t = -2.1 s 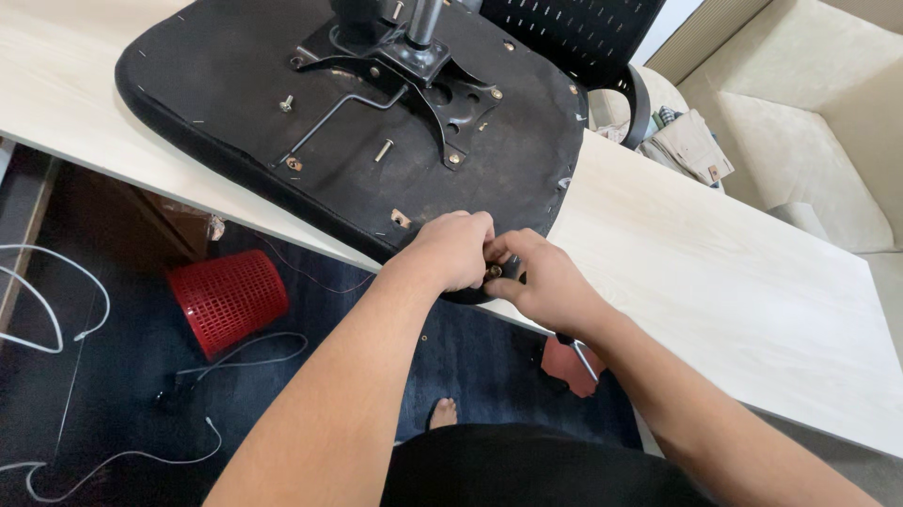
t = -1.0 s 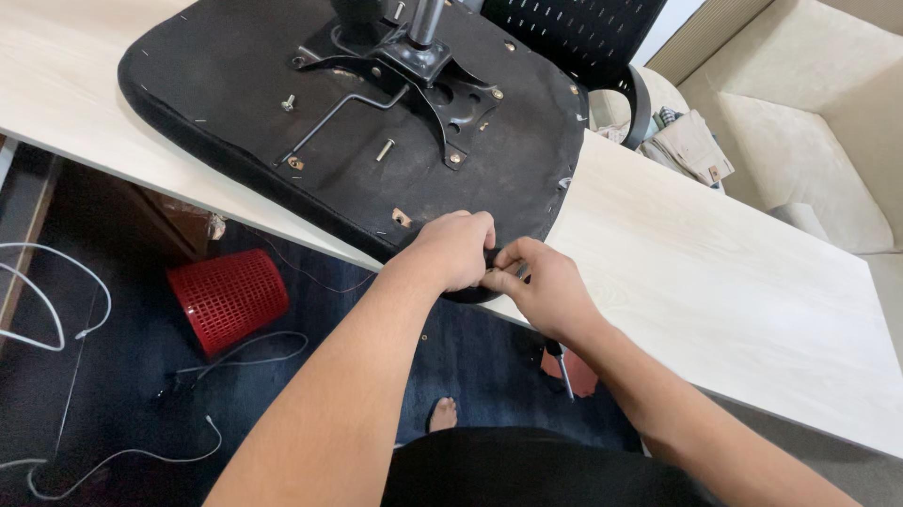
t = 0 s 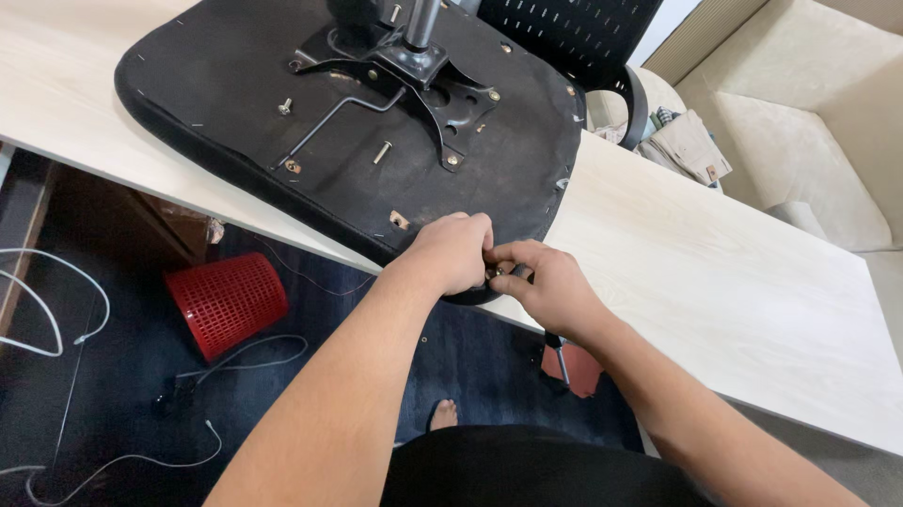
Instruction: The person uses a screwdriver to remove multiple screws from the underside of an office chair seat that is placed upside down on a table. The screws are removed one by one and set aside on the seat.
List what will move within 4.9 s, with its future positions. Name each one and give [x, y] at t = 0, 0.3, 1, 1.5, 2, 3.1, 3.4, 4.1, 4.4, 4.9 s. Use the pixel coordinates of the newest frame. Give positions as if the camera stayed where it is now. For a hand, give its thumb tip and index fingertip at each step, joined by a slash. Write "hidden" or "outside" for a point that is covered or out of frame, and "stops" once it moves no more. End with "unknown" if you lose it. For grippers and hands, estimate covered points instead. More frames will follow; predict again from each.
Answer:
black office chair seat: [377, 114] [377, 114] [377, 114] [377, 114] [377, 114] [374, 122] [376, 123] [382, 142] [379, 134] [378, 128]
black-handled screwdriver: [552, 338] [554, 336] [542, 330] [543, 330] [529, 332] [567, 313] [569, 316] [511, 387] [517, 387] [614, 278]
short screw with washer: [492, 272] [498, 270] [505, 255] [503, 255] [488, 250] [364, 152] stops
left hand: [480, 276]/[482, 250] [479, 275]/[485, 250] [499, 252]/[495, 253] [500, 255]/[493, 249] [501, 271]/[498, 247] [381, 213]/[268, 197] [381, 215]/[272, 195] [309, 201]/[221, 149] [294, 176]/[217, 126] [321, 194]/[231, 173]
right hand: [496, 285]/[489, 258] [504, 277]/[498, 259] [506, 262]/[504, 247] [506, 265]/[505, 256] [498, 245]/[498, 250] [523, 221]/[551, 227] [526, 226]/[539, 246] [467, 284]/[476, 314] [481, 279]/[496, 295] [586, 189]/[608, 185]

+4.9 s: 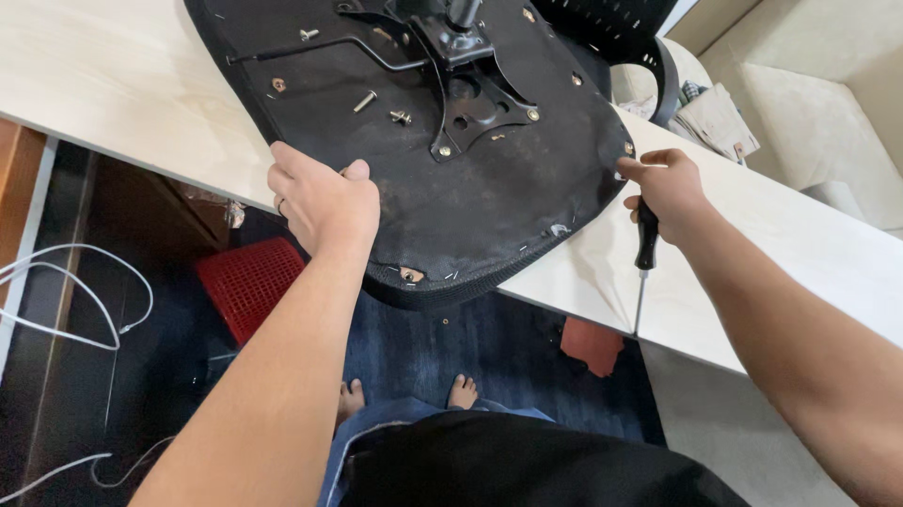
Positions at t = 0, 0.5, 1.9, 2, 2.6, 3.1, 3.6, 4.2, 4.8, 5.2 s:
black office chair seat: [416, 101] [418, 100] [391, 94] stops
black-handled screwdriver: [646, 253] [649, 244] [586, 223] [564, 185] [446, 79] [420, 60] [413, 51] [412, 55] [416, 67] [411, 59]
brass-headed screw: [444, 151] [444, 151] [444, 151] [444, 151] [444, 151] [444, 151] [384, 129] [388, 134] stops
left hand: [359, 171]/[269, 150] [356, 167]/[270, 147] [352, 148]/[342, 112] [362, 156]/[356, 121] [381, 140]/[392, 132] [392, 151]/[392, 142] [397, 149]/[396, 138] stops
right hand: [620, 164]/[641, 160] [617, 164]/[615, 168] [578, 98]/[580, 97] [577, 41]/[576, 44] outside outside outside [422, 20]/outside [436, 36]/outside [419, 18]/outside

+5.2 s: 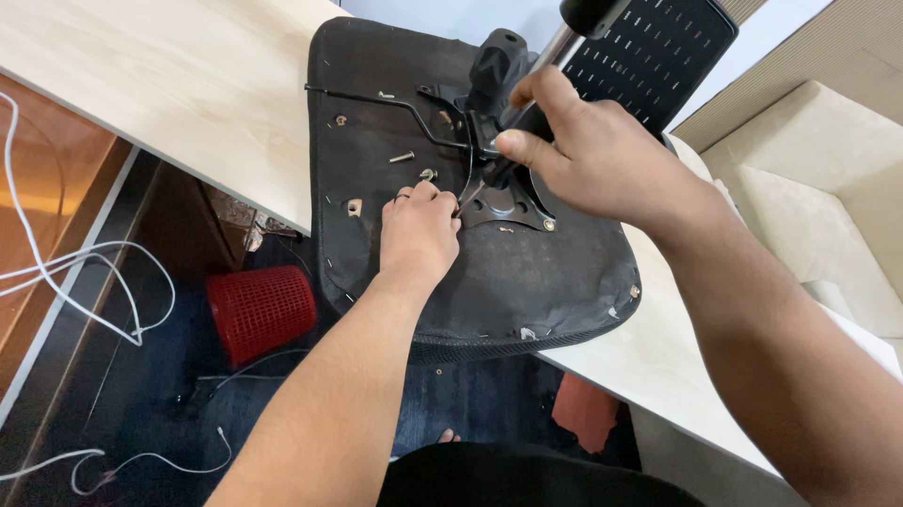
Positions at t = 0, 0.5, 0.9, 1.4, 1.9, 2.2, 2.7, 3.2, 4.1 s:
black-handled screwdriver: [498, 169] [494, 170] [501, 171] [500, 175] [494, 172] [502, 170] [489, 171] [495, 142] [490, 156]
left hand: [455, 222]/[451, 214] [453, 221]/[452, 212] [453, 223]/[451, 215] [454, 223]/[452, 216] [454, 223]/[451, 216] [454, 223]/[451, 214] [464, 209]/[463, 202] [506, 162]/[491, 150] [506, 181]/[480, 145]
right hand: [513, 142]/[529, 99] [508, 162]/[507, 126] [513, 133]/[535, 125] [534, 165]/[518, 145] [518, 148]/[519, 115] [516, 171]/[507, 136] [496, 170]/[488, 141] [500, 146]/[488, 117] [493, 130]/[481, 109]

